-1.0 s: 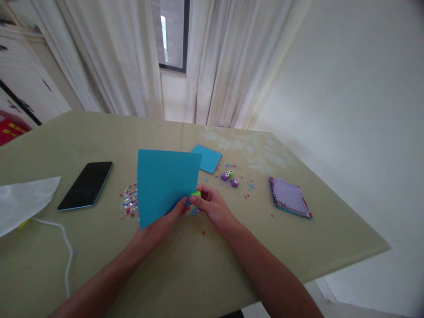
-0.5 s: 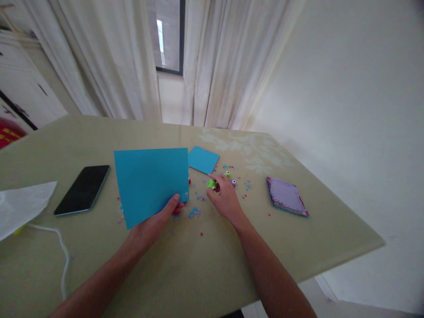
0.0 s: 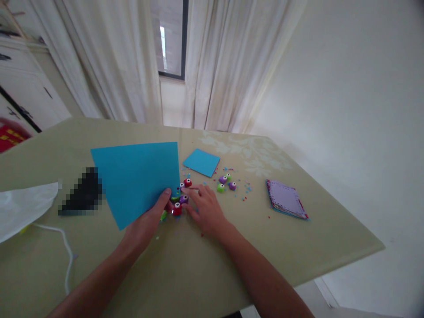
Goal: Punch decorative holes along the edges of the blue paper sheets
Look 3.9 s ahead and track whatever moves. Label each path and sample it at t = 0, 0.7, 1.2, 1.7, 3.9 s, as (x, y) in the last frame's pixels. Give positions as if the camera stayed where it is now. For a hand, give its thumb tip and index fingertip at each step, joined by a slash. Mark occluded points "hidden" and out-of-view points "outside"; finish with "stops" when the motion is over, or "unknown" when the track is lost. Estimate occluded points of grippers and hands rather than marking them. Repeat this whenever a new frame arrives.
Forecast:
purple craft punch: (184, 200) (196, 191) (195, 194) (196, 195) (217, 188)
right hand: (185, 202)/(183, 190) (195, 190)/(193, 189) (193, 191)/(194, 196) (193, 191)/(192, 194) (180, 215)/(181, 205)

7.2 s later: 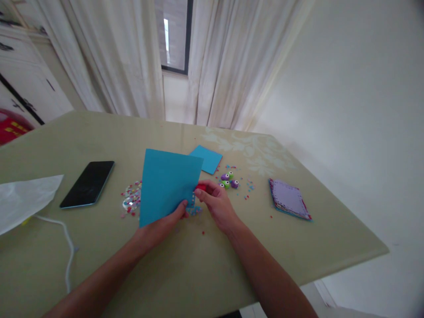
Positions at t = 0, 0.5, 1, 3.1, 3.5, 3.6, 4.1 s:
large blue paper sheet: (169, 184) (130, 176) (143, 180) (170, 182) (171, 183) (171, 183) (168, 178)
red craft punch: (201, 188) (210, 188) (217, 188) stops
green craft punch: hidden (178, 194) (185, 200) (198, 189) (197, 191) (197, 191) (207, 181)
left hand: (185, 200)/(183, 212) (163, 185)/(166, 206) (176, 187)/(171, 204) (188, 202)/(181, 218) (187, 202)/(180, 219) (187, 203)/(180, 221) (187, 200)/(179, 222)
right hand: (196, 189)/(197, 184) (208, 189)/(205, 185) (184, 206)/(182, 199) (196, 192)/(197, 185) (194, 193)/(194, 187) (194, 193)/(194, 186) (202, 184)/(203, 179)

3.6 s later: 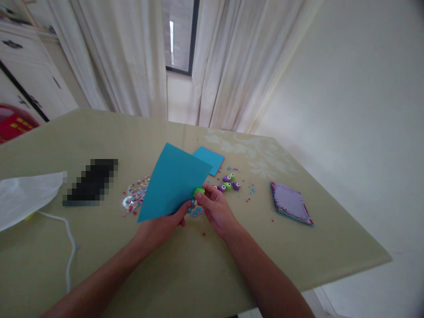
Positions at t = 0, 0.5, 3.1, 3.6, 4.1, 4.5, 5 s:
large blue paper sheet: (173, 183) (169, 178) (173, 180) (145, 169) (139, 170) (156, 175) (164, 178)
green craft punch: (199, 192) (209, 183) hidden hidden (215, 189) hidden hidden
purple craft punch: hidden hidden (200, 190) (203, 189) (208, 190) hidden hidden
purple craft punch: hidden hidden hidden hidden (178, 200) (200, 182) (200, 183)
left hand: (188, 204)/(180, 221) (189, 201)/(180, 223) (185, 203)/(175, 226) (170, 185)/(175, 205) (164, 182)/(164, 204) (173, 191)/(168, 210) (177, 195)/(171, 209)
right hand: (196, 194)/(196, 187) (204, 185)/(204, 180) (196, 192)/(198, 189) (203, 194)/(198, 183) (180, 207)/(177, 201) (196, 186)/(198, 177) (198, 184)/(199, 181)

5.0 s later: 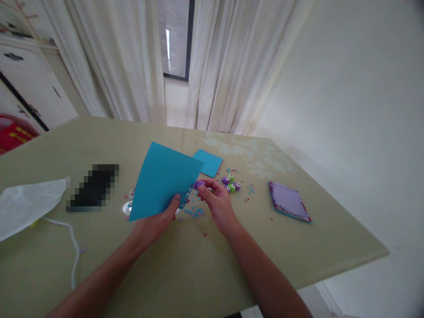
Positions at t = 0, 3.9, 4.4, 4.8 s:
purple craft punch: (199, 185) (202, 191) (210, 182) (202, 191)
right hand: (198, 186)/(199, 182) (201, 190)/(198, 189) (208, 183)/(208, 179) (201, 193)/(198, 189)

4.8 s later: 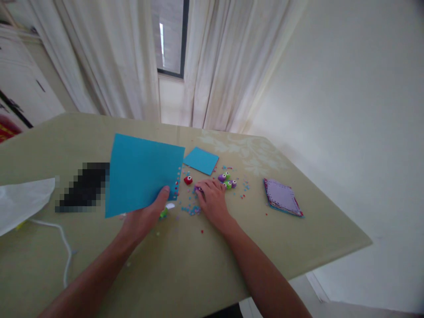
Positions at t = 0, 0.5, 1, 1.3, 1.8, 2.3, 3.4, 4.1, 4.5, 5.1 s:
large blue paper sheet: (156, 174) (140, 163) (159, 168) (159, 171) (167, 172) (170, 174) (130, 161) (133, 162) (139, 162) (169, 173)
red craft punch: (188, 179) (188, 180) (197, 177) (199, 177) (199, 181) (199, 181) hidden hidden hidden (200, 192)
green craft punch: (163, 213) (163, 213) (163, 213) (163, 213) (163, 213) (163, 213) (163, 213) (186, 196) (192, 187) (203, 178)
right hand: (197, 190)/(194, 186) (192, 187)/(185, 181) (194, 180)/(196, 174) (194, 180)/(198, 174) (200, 177)/(199, 180) (200, 178)/(200, 182) (189, 195)/(187, 188) (185, 200)/(184, 195) (187, 191)/(187, 182) (200, 179)/(205, 174)

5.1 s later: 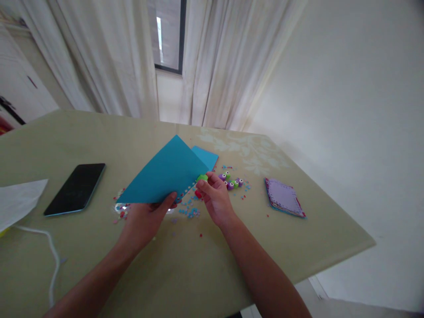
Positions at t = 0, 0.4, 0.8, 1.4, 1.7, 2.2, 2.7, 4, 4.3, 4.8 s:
large blue paper sheet: (166, 174) (170, 175) (172, 176) (155, 167) (136, 162) (181, 164) (202, 162) (117, 159) (123, 165) (142, 166)
green craft punch: (202, 179) (202, 179) (202, 181) (197, 184) (196, 184) (206, 185) (216, 187) (216, 187) (216, 187) hidden
left hand: (176, 194)/(174, 198) (181, 196)/(177, 199) (180, 196)/(176, 201) (172, 187)/(170, 189) (160, 180)/(164, 183) (189, 178)/(189, 176) (206, 177)/(213, 189) (148, 180)/(148, 197) (155, 187)/(153, 207) (163, 192)/(156, 212)
right hand: (198, 180)/(203, 175) (203, 176)/(204, 177) (202, 177)/(203, 180) (190, 187)/(196, 174) (192, 188)/(192, 179) (228, 170)/(227, 167) (220, 171)/(218, 170) (184, 198)/(180, 187) (171, 205)/(167, 198) (192, 185)/(192, 177)

